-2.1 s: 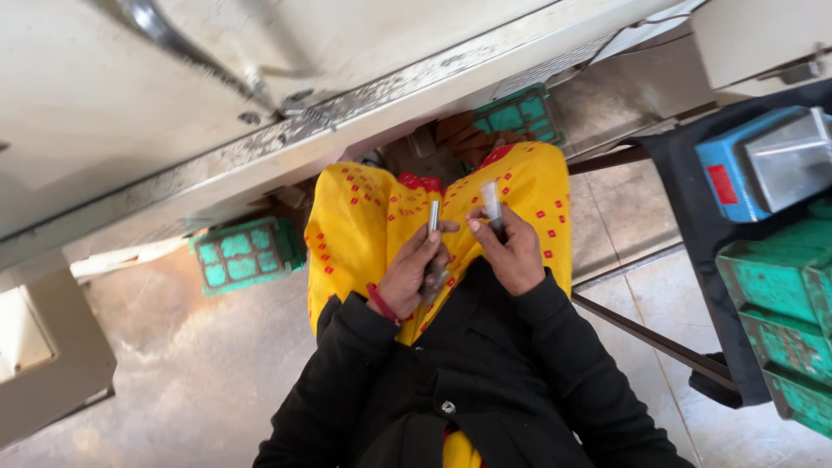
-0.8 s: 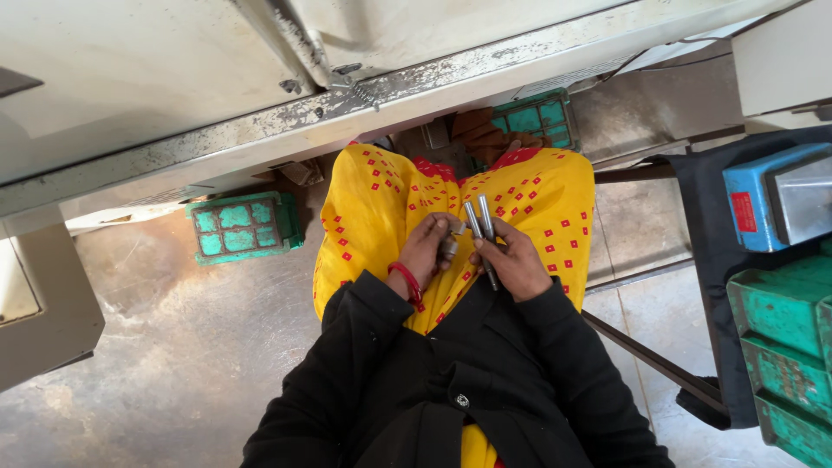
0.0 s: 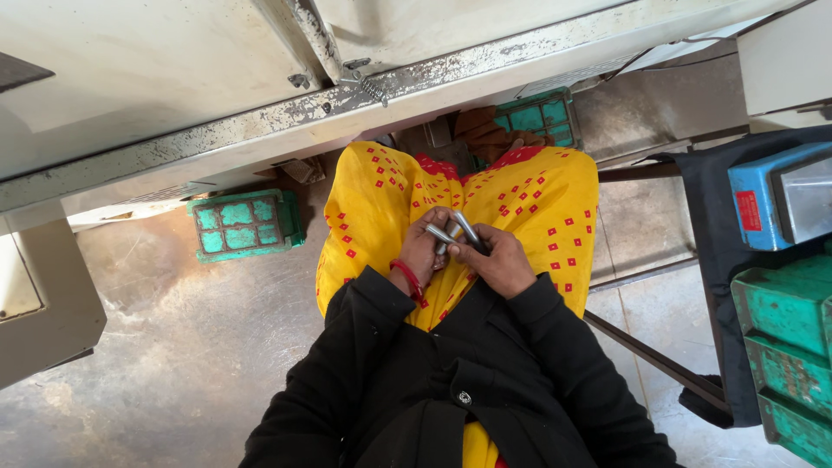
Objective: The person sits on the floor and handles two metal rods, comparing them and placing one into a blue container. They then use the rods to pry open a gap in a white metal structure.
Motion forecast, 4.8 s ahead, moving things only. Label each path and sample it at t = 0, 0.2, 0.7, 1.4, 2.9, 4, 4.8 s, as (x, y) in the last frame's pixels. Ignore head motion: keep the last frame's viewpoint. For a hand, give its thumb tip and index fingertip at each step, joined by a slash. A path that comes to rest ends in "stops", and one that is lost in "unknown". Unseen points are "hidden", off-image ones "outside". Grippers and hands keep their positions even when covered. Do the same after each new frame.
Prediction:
shiny machined metal rod: (446, 239) (452, 239) (464, 237) (445, 236) (469, 235) (473, 245) (444, 232)
left hand: (440, 212)/(453, 220) (443, 210)/(458, 221) (436, 206)/(450, 215) (439, 209)/(454, 220) (443, 206)/(457, 216) (456, 217)/(467, 223) (439, 206)/(456, 221)
right hand: (455, 248)/(463, 247) (452, 251)/(467, 247) (456, 250)/(475, 241) (452, 250)/(464, 241) (449, 244)/(472, 233) (461, 250)/(473, 214) (467, 247)/(466, 239)

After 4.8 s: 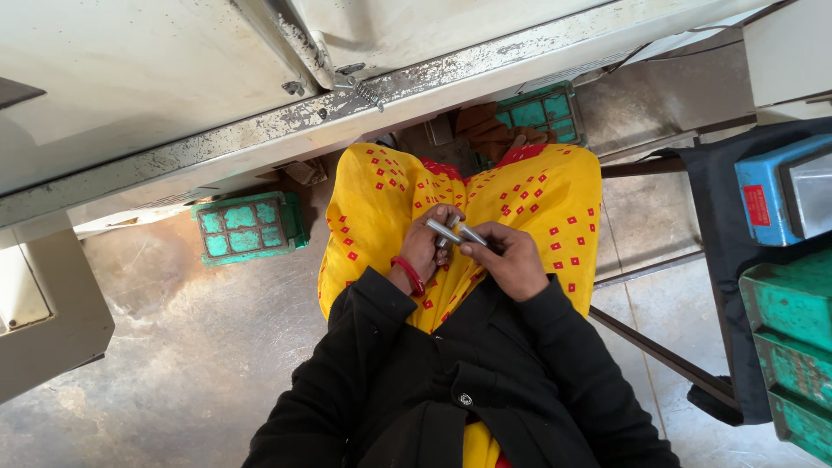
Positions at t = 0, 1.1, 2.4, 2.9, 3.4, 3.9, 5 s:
shiny machined metal rod: (446, 233) (442, 231) (465, 251) (451, 239) (595, 220) (681, 246) (572, 288)
shiny machined metal rod: (473, 237) (469, 235) (476, 229) (477, 229) (602, 229) (682, 255) (590, 292)
left hand: (440, 207)/(458, 220) (442, 206)/(456, 222) (448, 213)/(463, 228) (450, 214)/(463, 234) (448, 216)/(460, 227) (454, 212)/(461, 228) (580, 291)/(604, 268)
right hand: (468, 247)/(468, 239) (455, 241)/(458, 245) (460, 250)/(471, 232) (453, 255)/(465, 237) (599, 216)/(605, 202) (689, 244)/(691, 234) (551, 276)/(548, 250)

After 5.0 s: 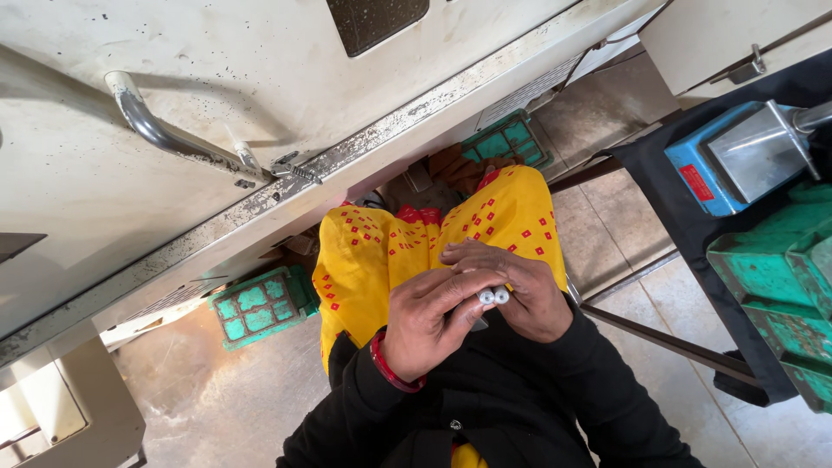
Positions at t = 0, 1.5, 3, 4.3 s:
square metal snap gauge: hidden (513, 271) (531, 266) outside
left hand: (490, 299)/(497, 274) (447, 240)/(464, 235) (467, 266)/(475, 245) (312, 209)/(250, 182)
right hand: (471, 291)/(462, 268) (804, 337)/(819, 319) (557, 287)/(546, 265) outside

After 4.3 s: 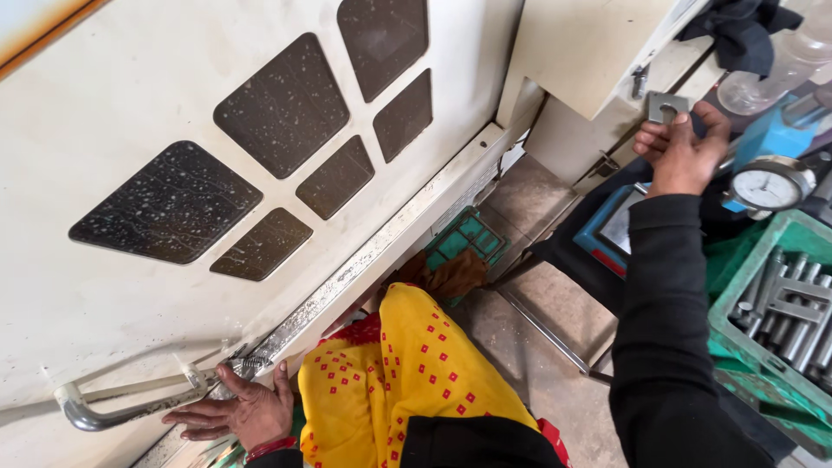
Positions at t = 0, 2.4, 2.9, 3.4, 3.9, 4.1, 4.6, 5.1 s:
square metal snap gauge: (667, 109) hidden hidden (628, 153) (628, 153) (628, 153) hidden hidden
dull gray metal rod: hidden hidden (764, 295) outside outside outside (325, 467) outside
dull gray metal rod: hidden hidden (767, 302) (392, 464) outside outside (333, 458) outside
left hand: (284, 367)/(217, 368) outside outside (361, 463)/(407, 447) outside/(342, 458) outside/(322, 458) (298, 460)/(303, 434) outside/(274, 454)

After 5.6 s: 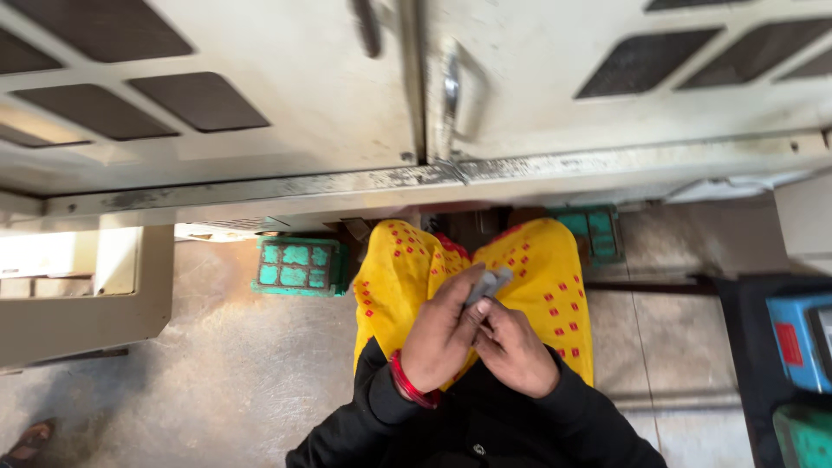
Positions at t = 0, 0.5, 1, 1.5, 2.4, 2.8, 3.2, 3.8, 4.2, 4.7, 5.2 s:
dull gray metal rod: (482, 287) (313, 77) (388, 33) (396, 17) (332, 31) (277, 43) (239, 54) (222, 67) stops
dull gray metal rod: (498, 283) (547, 169) (486, 113) (490, 112) (481, 110) (476, 115) stops
white sliding machine door with windows: (221, 91) (221, 91) (238, 64) (254, 64) (206, 86) (174, 98) (157, 96) (144, 97) stops
left hand: (480, 296)/(487, 271) (363, 70)/(363, 18) (423, 23)/(444, 25) (431, 9)/(452, 16) (368, 13)/(387, 14) (306, 16)/(330, 22) (266, 22)/(290, 21) (244, 31)/(270, 30) (242, 32)/(267, 28) stops
right hand: (471, 327)/(468, 310) (533, 155)/(513, 148) (478, 114)/(459, 111) (477, 118)/(460, 110) (464, 118)/(448, 114) stops

